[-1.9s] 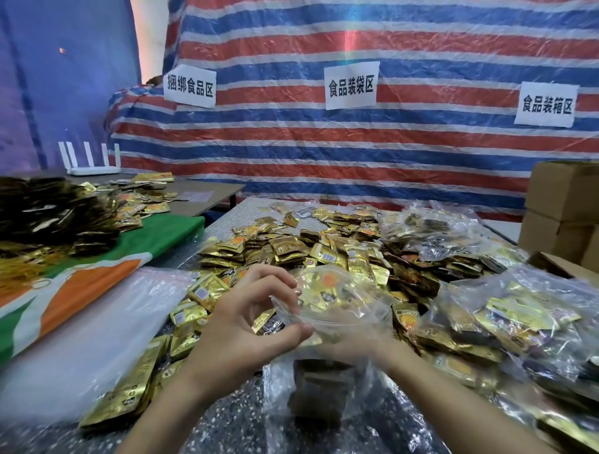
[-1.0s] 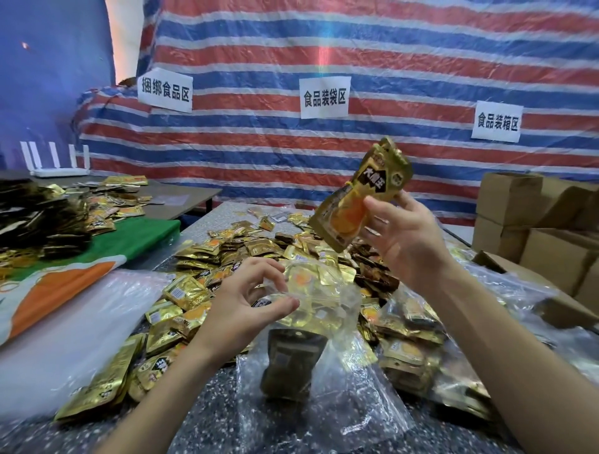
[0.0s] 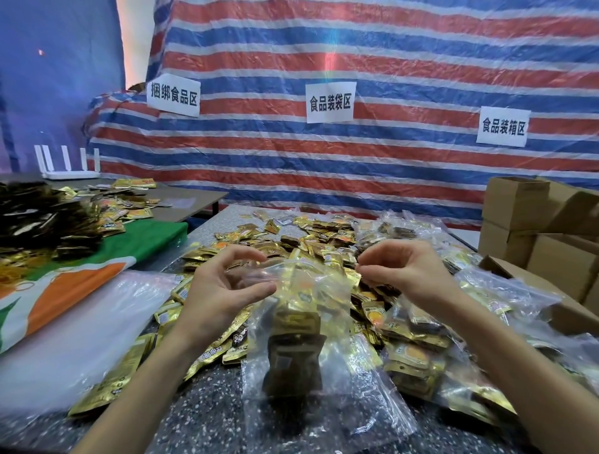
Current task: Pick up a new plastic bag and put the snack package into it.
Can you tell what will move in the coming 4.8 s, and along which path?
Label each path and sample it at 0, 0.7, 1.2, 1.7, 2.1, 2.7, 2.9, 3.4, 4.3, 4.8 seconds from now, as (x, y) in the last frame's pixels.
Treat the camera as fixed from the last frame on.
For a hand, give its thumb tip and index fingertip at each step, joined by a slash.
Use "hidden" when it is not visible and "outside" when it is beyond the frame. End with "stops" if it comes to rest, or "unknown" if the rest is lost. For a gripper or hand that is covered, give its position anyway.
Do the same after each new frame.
clear zip plastic bag: (301, 330) (316, 327) (310, 333) (316, 340) (319, 341) (321, 342) (326, 341) (339, 335) (385, 343) (413, 299)
gold snack package bundle: (293, 367) (311, 360) (305, 370) (311, 372) (314, 375) (315, 375) (319, 373) (327, 368) (367, 375) (387, 327)
gold snack package bundle: (297, 323) (313, 330) (309, 335) (316, 336) (321, 338) (324, 340) (328, 340) (340, 337) (379, 351) (412, 309)
left hand: (275, 292)/(266, 261) (260, 276)/(259, 267) (261, 283)/(262, 280) (282, 287)/(280, 282) (286, 288)/(289, 282) (281, 281)/(281, 282) (282, 278)/(282, 278) (271, 271)/(275, 268) (287, 270)/(293, 269) (325, 258)/(315, 226)
right hand: (359, 274)/(355, 262) (355, 268)/(351, 269) (354, 270)/(353, 275) (285, 284)/(282, 273) (289, 277)/(287, 282) (296, 281)/(301, 286) (313, 282)/(316, 286) (362, 287)/(366, 292) (367, 344)/(361, 305) (375, 324)/(369, 303)

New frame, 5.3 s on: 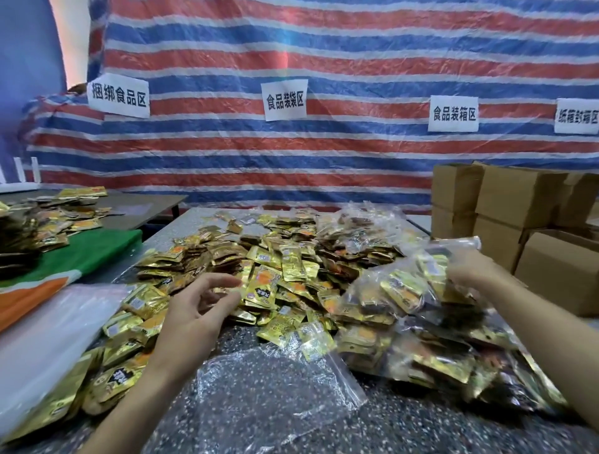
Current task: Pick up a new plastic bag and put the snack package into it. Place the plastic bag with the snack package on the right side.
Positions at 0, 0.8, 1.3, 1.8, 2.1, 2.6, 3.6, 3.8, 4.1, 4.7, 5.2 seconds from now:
gold snack package bundle: (438, 271) (450, 276) stops
clear zip plastic bag: (276, 388) (272, 396) (265, 377) (248, 392) (242, 375) (258, 359) (235, 331) (238, 332) (244, 331) stops
gold and orange snack package: (262, 286) (262, 286) (262, 286) (262, 286) (262, 286) (262, 286) (258, 279) (259, 278) (272, 264) (283, 260) (255, 261)
left hand: (239, 291)/(242, 281) (209, 341)/(215, 337) (271, 348)/(269, 341) (278, 361)/(274, 352) (218, 339)/(230, 335) (248, 330)/(247, 313) (224, 338)/(222, 325) (210, 330)/(219, 328) (214, 334)/(221, 334) (228, 335)/(223, 330) (258, 325)/(243, 313)
right hand: (457, 276)/(444, 265) (312, 350)/(331, 338) (282, 336)/(283, 344) (257, 347)/(269, 356) (280, 345)/(292, 337) (280, 314)/(274, 313) (260, 292)/(255, 274) (268, 275)/(260, 268) (285, 256)/(277, 253) (306, 252)/(309, 260) (283, 244)/(278, 256)

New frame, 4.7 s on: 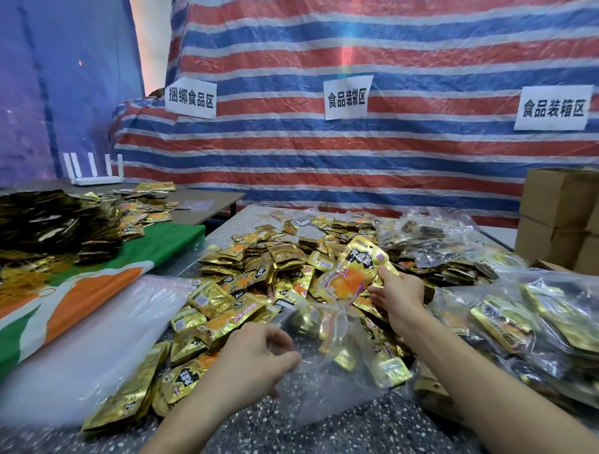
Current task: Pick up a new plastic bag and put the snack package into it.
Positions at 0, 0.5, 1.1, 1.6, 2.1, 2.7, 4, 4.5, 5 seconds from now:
clear zip plastic bag: (335, 365) (338, 367) (331, 362) (320, 339) (313, 323) (315, 322) (302, 361) (301, 353) (311, 360)
gold and orange snack package: (351, 271) (332, 274) (339, 366) (324, 364) (308, 339) (304, 347) (298, 376) (287, 372) (291, 396)
gold snack package bundle: (356, 273) (356, 273) (356, 273) (356, 273) (356, 273) (349, 261) (339, 301) (326, 299) (327, 376)
left hand: (299, 354)/(294, 347) (337, 350)/(318, 333) (321, 345)/(313, 304) (302, 284)/(312, 307) (288, 306)/(315, 291) (288, 305)/(312, 299) (290, 298)/(319, 277) (285, 278)/(294, 272) (286, 262)/(291, 271)
right hand: (379, 265)/(381, 273) (364, 257)/(359, 271) (350, 306)/(340, 313) (372, 277)/(360, 274) (342, 287)/(365, 274) (355, 258)/(362, 258) (338, 305)/(334, 292) (316, 304)/(310, 285) (351, 329)/(325, 286)

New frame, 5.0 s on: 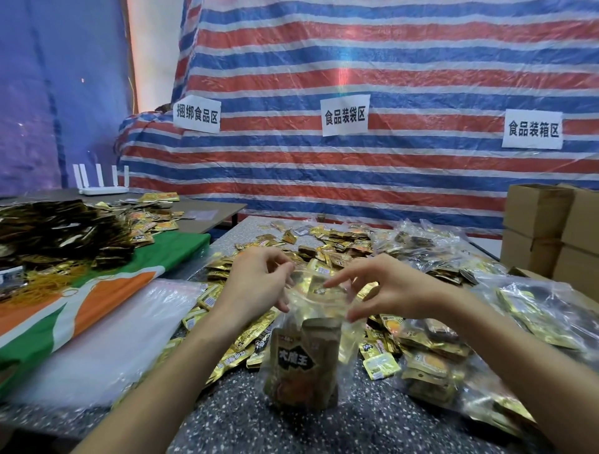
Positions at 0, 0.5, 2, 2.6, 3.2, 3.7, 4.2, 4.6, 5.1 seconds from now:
clear zip plastic bag: (311, 344) (312, 341) (333, 343) (335, 340) (344, 345) (338, 349) (332, 352) (329, 352) (324, 353)
gold and orange snack package: (295, 368) (293, 366) (316, 367) (317, 364) (328, 369) (329, 369) (325, 370) (323, 370) (317, 380)
gold snack package bundle: (324, 356) (323, 357) (347, 358) (349, 358) (362, 363) (360, 358) (352, 358) (351, 356) (344, 357)
left hand: (289, 263)/(294, 271) (299, 277)/(294, 278) (305, 287)/(305, 284) (287, 284)/(291, 284) (297, 291)/(297, 290) (311, 290)/(312, 292) (307, 294)/(308, 295) (317, 294)/(311, 295) (306, 285)/(307, 295)
right hand: (343, 317)/(323, 283) (361, 307)/(358, 301) (385, 287)/(382, 290) (390, 291)/(386, 287) (399, 287)/(393, 279) (306, 290)/(308, 288) (311, 288)/(311, 292) (313, 292)/(315, 295) (318, 287)/(321, 290)

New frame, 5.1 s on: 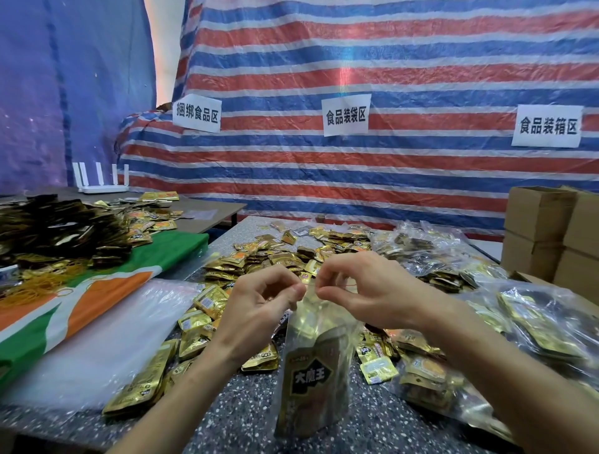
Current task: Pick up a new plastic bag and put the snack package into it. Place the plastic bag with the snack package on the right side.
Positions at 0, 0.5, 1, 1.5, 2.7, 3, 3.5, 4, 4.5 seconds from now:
clear zip plastic bag: (316, 360) (324, 354) (342, 352) (374, 354) (415, 320) (488, 272) (519, 299) (470, 300) (470, 300)
gold and orange snack package: (309, 388) (302, 382) (302, 379) (308, 379) (387, 348) (483, 287) (482, 294) (480, 301) (480, 301)
gold snack package bundle: (337, 365) (341, 370) (346, 373) (357, 376) (442, 360) (525, 302) (521, 311) (517, 319) (517, 319)
left hand: (302, 288)/(302, 299) (283, 288)/(286, 297) (278, 285)/(281, 295) (281, 286)/(287, 294) (325, 282)/(337, 281) (344, 307)/(353, 307) (348, 311)/(359, 311) (251, 341)/(255, 332) (135, 355)/(125, 366)
right hand: (313, 290)/(317, 294) (356, 296)/(357, 302) (385, 295)/(384, 300) (394, 297)/(402, 303) (424, 319)/(432, 320) (526, 282)/(527, 282) (479, 281)/(498, 267) (333, 321)/(329, 310) (282, 364)/(288, 351)

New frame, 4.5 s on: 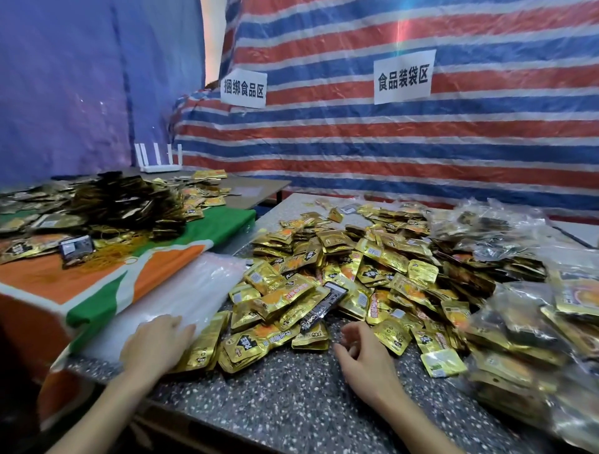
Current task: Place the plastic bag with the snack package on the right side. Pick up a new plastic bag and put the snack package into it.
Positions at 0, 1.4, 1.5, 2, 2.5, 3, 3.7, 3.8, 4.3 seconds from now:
clear zip plastic bag: (159, 314) (383, 407) (375, 403) (394, 413) (391, 362) (312, 372) (316, 373) (318, 373) (335, 384)
gold and orange snack package: (393, 332) (393, 332) (393, 332) (393, 332) (393, 332) (393, 332) (401, 286) (418, 273) (386, 294)
left hand: (192, 323)/(184, 333) outside/(385, 453) (364, 443)/(382, 431) (414, 396)/(398, 407) (347, 353)/(346, 353) (307, 328)/(315, 332) (320, 333)/(328, 332) (322, 328)/(325, 327) (362, 339)/(364, 339)
right hand: (334, 346)/(340, 333) (398, 356)/(402, 379) (417, 380)/(425, 397) (387, 424)/(398, 428) (455, 342)/(467, 351) (395, 307)/(399, 314) (410, 288)/(404, 296) (426, 271)/(416, 280) (407, 295)/(398, 276)

